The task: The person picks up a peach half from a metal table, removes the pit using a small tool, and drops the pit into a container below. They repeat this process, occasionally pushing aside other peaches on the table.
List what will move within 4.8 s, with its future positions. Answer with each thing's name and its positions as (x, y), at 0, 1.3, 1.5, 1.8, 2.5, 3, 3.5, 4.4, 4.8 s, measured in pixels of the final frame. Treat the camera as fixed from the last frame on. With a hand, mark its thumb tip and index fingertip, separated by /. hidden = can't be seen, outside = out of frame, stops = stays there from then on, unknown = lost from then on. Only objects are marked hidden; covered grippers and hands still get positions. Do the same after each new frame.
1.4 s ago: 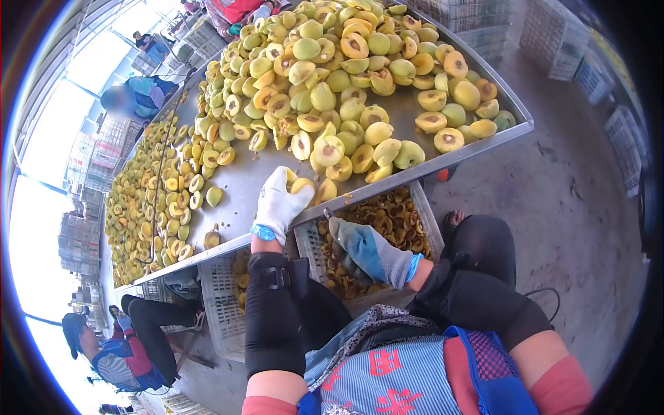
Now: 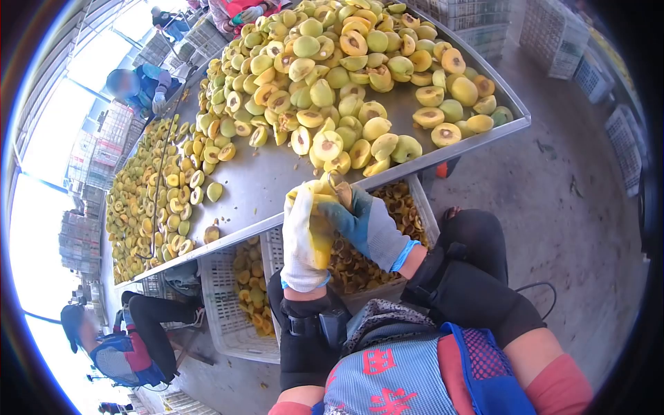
small metal pitting tool: (340, 193) (326, 224) hidden hidden hidden (316, 236) (329, 226) (333, 190) (326, 205)
yellow peach half: (330, 189) (313, 210) (314, 210) (317, 212) (314, 223) (304, 224) (207, 244) hidden hidden
yellow peach half: (301, 140) (301, 140) (301, 140) (301, 140) (301, 140) (301, 140) (301, 140) (291, 156) (310, 201)
left hand: (303, 195)/(315, 185) (278, 192)/(307, 184) (282, 194)/(311, 189) (287, 193)/(319, 193) (289, 195)/(313, 205) (279, 198)/(302, 205) (215, 238)/(208, 229) (292, 152)/(284, 140) (282, 190)/(300, 178)
right hand: (325, 207)/(326, 198) (314, 231)/(309, 234) (311, 234)/(305, 239) (312, 237)/(303, 242) (319, 245)/(317, 245) (317, 234)/(327, 272) (339, 214)/(337, 256) (335, 206)/(327, 208) (322, 215)/(325, 215)

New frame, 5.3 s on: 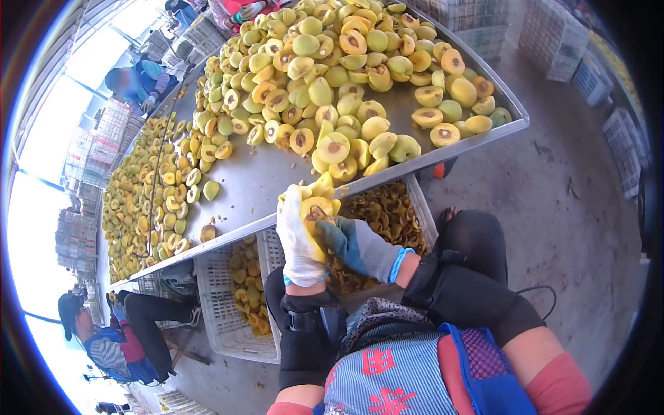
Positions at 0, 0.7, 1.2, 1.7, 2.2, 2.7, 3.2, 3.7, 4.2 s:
small metal pitting tool: (325, 219) (320, 235) (327, 248) (345, 210) (357, 182) (351, 177) (328, 203) (325, 218) hidden
yellow peach half: (316, 213) (311, 221) (255, 240) hidden hidden hidden hidden hidden hidden
yellow peach half: (333, 147) (333, 147) (333, 147) (333, 145) (319, 158) (322, 189) (317, 203) (317, 211) (323, 214)
left hand: (295, 193)/(306, 188) (291, 191)/(311, 182) (230, 218)/(238, 204) (340, 148)/(319, 128) (319, 171)/(306, 156) (330, 200)/(318, 175) (326, 199)/(315, 189) (286, 198)/(301, 190) (301, 194)/(327, 195)
right hand: (318, 229)/(314, 233) (326, 223)/(332, 262) (330, 259)/(338, 257) (338, 220)/(352, 218) (346, 194)/(350, 192) (341, 188)/(350, 186) (327, 216)/(334, 214) (319, 231)/(320, 231) (321, 228)/(328, 260)

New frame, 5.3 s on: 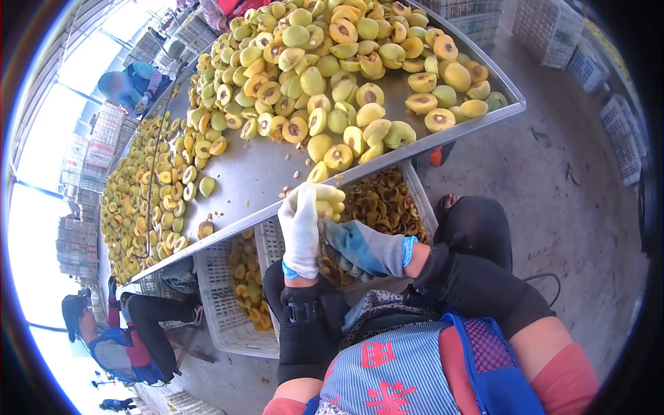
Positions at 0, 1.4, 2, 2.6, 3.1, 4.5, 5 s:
small metal pitting tool: hidden hidden hidden (310, 222) (345, 170) (325, 198) (322, 209)
yellow peach half: (323, 210) (322, 214) (324, 224) (213, 238) hidden hidden hidden
yellow peach half: (317, 172) (317, 172) (317, 172) (317, 172) (318, 163) (312, 193) (310, 201)
left hand: (307, 184)/(332, 195) (300, 194)/(327, 197) (302, 198)/(331, 214) (205, 231)/(211, 225) (333, 165)/(320, 168) (284, 182)/(305, 165) (278, 182)/(299, 161)
right hand: (317, 220)/(337, 261) (319, 224)/(330, 265) (319, 237)/(339, 271) (313, 221)/(323, 265) (349, 178)/(335, 194) (317, 213)/(316, 214) (317, 226)/(324, 217)

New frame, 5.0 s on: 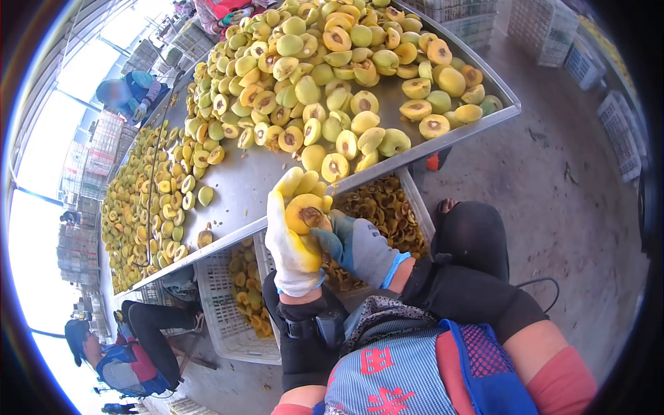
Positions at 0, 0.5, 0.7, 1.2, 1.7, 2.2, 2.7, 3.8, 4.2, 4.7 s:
small metal pitting tool: (317, 219) (320, 218) (319, 221) (305, 236) (321, 229) (322, 213) (320, 203) (314, 218) (309, 225) (303, 235)
yellow peach half: (304, 213) (306, 215) (308, 217) (302, 226) (207, 247) hidden hidden hidden hidden hidden
yellow peach half: (313, 157) (313, 157) (313, 157) (313, 157) (313, 157) (312, 157) (298, 200) (306, 215) (310, 219) (300, 225)
left hand: (273, 193)/(294, 172) (280, 202)/(296, 178) (283, 203)/(299, 178) (284, 195)/(310, 184) (217, 239)/(218, 235) (317, 167)/(315, 148) (281, 182)/(301, 171) (294, 197)/(303, 184) (285, 192)/(314, 197) (272, 197)/(291, 209)
right hand: (313, 236)/(320, 226) (313, 230)/(305, 231) (313, 233)/(305, 237) (312, 230)/(332, 269) (324, 221)/(334, 264) (330, 219)/(320, 228) (316, 216)/(314, 214) (313, 221)/(316, 248) (313, 227)/(322, 271) (309, 233)/(325, 273)

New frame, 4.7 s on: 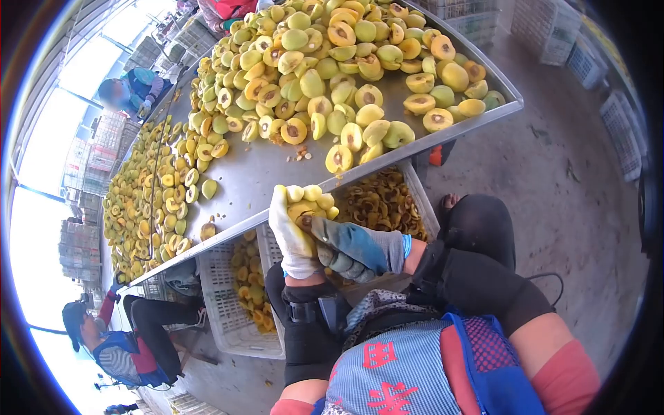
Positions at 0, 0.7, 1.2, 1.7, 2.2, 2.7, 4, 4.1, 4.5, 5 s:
small metal pitting tool: (308, 224) (342, 201) (355, 177) (331, 198) (329, 212) hidden (344, 201) (344, 195) (326, 184) (318, 202)
yellow peach half: (339, 159) (339, 159) (329, 157) (319, 194) (321, 203) (320, 209) hidden hidden hidden hidden
yellow peach half: (294, 131) (294, 131) (294, 131) (294, 131) (294, 131) (294, 131) (298, 128) (300, 132) (302, 175) (309, 199)
left hand: (277, 186)/(297, 198) (281, 172)/(264, 171) (326, 146)/(325, 138) (281, 178)/(313, 165) (293, 180)/(326, 180) (308, 181)/(335, 195) (304, 131)/(291, 111) (310, 140)/(296, 123) (288, 157)/(288, 158) (283, 180)/(302, 170)
right hand: (314, 222)/(330, 263) (341, 208)/(352, 209) (348, 186)/(344, 189) (325, 212)/(327, 209) (321, 223)/(322, 225) (322, 222)/(320, 238) (341, 209)/(355, 209) (340, 205)/(355, 205) (324, 199)/(325, 197) (315, 212)/(314, 219)

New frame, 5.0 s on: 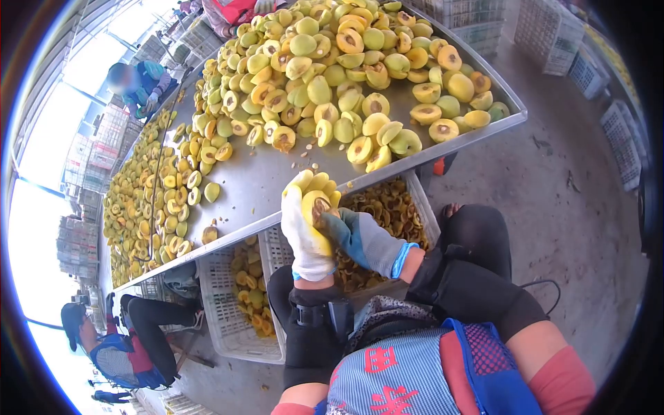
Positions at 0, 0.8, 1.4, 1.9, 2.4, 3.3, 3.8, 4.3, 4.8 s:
small metal pitting tool: (325, 210) (327, 210) (329, 209) (353, 175) (334, 196) (324, 216) (326, 234) (325, 215) (312, 220)
yellow peach half: (316, 206) (319, 220) (207, 225) hidden hidden hidden hidden hidden hidden
yellow peach half: (324, 132) (324, 132) (324, 132) (319, 138) (316, 189) (319, 208) (317, 215) hidden hidden
left hand: (291, 187)/(309, 177) (305, 189)/(329, 199) (217, 211)/(210, 205) (320, 139)/(315, 119) (317, 181)/(319, 163) (293, 182)/(325, 175) (297, 185)/(318, 194) (206, 229)/(198, 229) (229, 186)/(221, 184)
right hand: (321, 220)/(319, 226) (320, 231)/(341, 267) (332, 206)/(338, 246) (357, 188)/(343, 196) (326, 209)/(326, 209) (322, 221)/(321, 237) (327, 224)/(342, 264) (331, 213)/(334, 254) (318, 226)/(317, 246)

